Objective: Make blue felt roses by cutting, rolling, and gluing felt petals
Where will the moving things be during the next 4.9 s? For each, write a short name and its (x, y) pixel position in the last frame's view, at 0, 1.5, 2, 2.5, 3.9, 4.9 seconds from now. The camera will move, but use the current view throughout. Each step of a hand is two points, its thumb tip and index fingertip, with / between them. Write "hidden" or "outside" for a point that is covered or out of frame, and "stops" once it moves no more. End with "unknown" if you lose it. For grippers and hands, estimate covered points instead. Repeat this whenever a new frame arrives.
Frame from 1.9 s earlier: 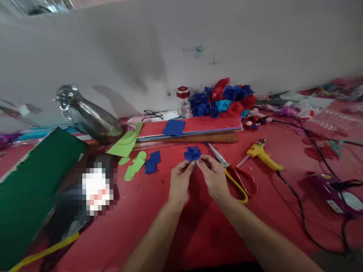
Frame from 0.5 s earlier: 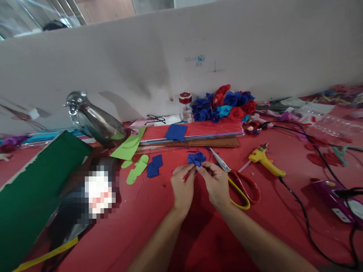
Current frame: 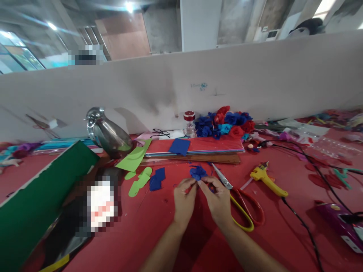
blue felt rose: (198, 174) (204, 179) (202, 180) (198, 181) (212, 162) (199, 169)
left hand: (197, 183)/(203, 182) (193, 179)/(198, 178) (196, 180)/(195, 183) (192, 177)/(192, 177) (160, 222)/(168, 211) (200, 180)/(202, 178)
right hand: (200, 182)/(199, 182) (204, 183)/(202, 182) (204, 184)/(201, 183) (204, 187)/(198, 185) (209, 170)/(208, 168) (199, 177)/(196, 180)

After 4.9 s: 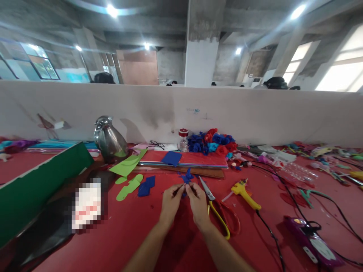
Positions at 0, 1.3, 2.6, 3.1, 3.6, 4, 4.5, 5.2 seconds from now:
blue felt rose: (187, 178) (184, 178) (181, 181) (184, 183) (186, 184) (183, 183) (184, 185) (182, 183)
left hand: (187, 187)/(188, 187) (185, 188)/(185, 187) (182, 184)/(184, 185) (183, 186)/(181, 193) unknown
right hand: (186, 185)/(183, 189) (184, 188)/(180, 191) (191, 182)/(188, 183) (193, 181)/(192, 188) (197, 179)/(195, 185) (185, 185)/(186, 191) (188, 185)/(186, 188) (187, 186)/(186, 191)

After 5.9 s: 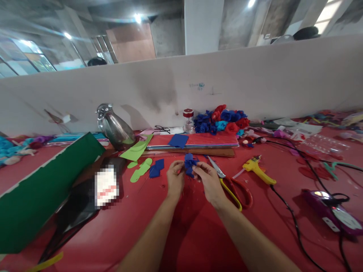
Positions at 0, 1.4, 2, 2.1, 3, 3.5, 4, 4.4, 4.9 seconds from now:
left hand: (187, 168)/(189, 165) (188, 168)/(194, 169) (189, 169)/(193, 170) (189, 169)/(193, 168) (189, 168)/(191, 167) (191, 167)/(192, 167) (191, 168)/(193, 169) (193, 168)/(195, 172) (192, 169)/(195, 168)
right hand: (192, 167)/(194, 170) (197, 163)/(197, 169) (199, 160)/(199, 170) (199, 159)/(198, 170) (193, 168)/(195, 173) (190, 170)/(194, 175) (195, 166)/(196, 170) (198, 164)/(198, 169) (202, 160)/(201, 165)

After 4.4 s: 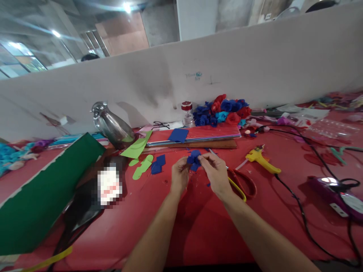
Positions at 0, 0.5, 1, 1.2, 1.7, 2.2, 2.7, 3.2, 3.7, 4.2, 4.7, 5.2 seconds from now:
left hand: (194, 162)/(196, 166) (193, 163)/(196, 162) (198, 165)/(200, 164) (198, 165)/(199, 166) (200, 167)/(201, 170) (196, 164)/(197, 165) (193, 163)/(196, 164) (194, 163)/(197, 163) (195, 163)/(196, 162) (196, 163)/(197, 164) stops
right hand: (199, 157)/(199, 163) (202, 153)/(202, 159) (201, 155)/(199, 154) (201, 155)/(200, 156) (202, 156)/(202, 157) (202, 157)/(205, 160) (200, 156)/(202, 159) (202, 155)/(203, 159) (205, 150)/(205, 156) (203, 152)/(203, 151) (206, 151)/(205, 150) (209, 149)/(208, 147)

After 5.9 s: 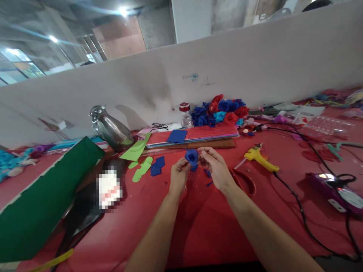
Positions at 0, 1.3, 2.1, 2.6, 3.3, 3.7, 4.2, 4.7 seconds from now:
blue felt rose: (192, 157) (187, 154) (183, 155) (177, 151) stops
scissors with yellow and red handles: (232, 172) (232, 172) (225, 171) (219, 171) (197, 170) stops
left hand: (195, 162)/(196, 162) (192, 160)/(192, 161) (186, 160)/(186, 159) (181, 155)/(181, 153) (184, 156)/(183, 156) (185, 157)/(184, 156) (184, 157)/(185, 155) (185, 158)/(185, 159)
right hand: (202, 151)/(199, 152) (201, 152)/(200, 153) (239, 185)/(232, 177) (220, 191)/(220, 168) (201, 181)/(192, 170) (201, 178)/(193, 171) (200, 174)/(193, 171) (201, 179)/(192, 171)

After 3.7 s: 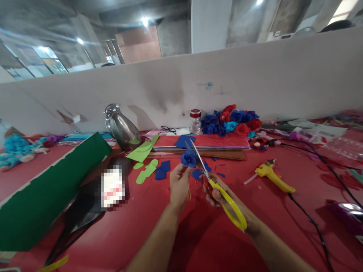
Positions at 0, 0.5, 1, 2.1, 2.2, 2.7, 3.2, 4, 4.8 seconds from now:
blue felt rose: (189, 159) (188, 159) (189, 159) (189, 158) (188, 157) (186, 156) (184, 155) (179, 154) (175, 156)
left hand: (194, 165)/(193, 163) (193, 164)/(194, 163) (195, 166)/(194, 166) (193, 165)/(194, 165) (193, 165)/(194, 165) (189, 162)/(191, 162) (186, 161)/(188, 161) (180, 160)/(182, 159) (177, 160)/(177, 162)
right hand: (212, 190)/(202, 181) (211, 186)/(202, 181) (211, 191)/(200, 180) (213, 187)/(201, 181) (213, 187)/(201, 180) (212, 186)/(201, 182) (211, 185)/(200, 183) (208, 189)/(198, 185) (207, 189)/(201, 188)

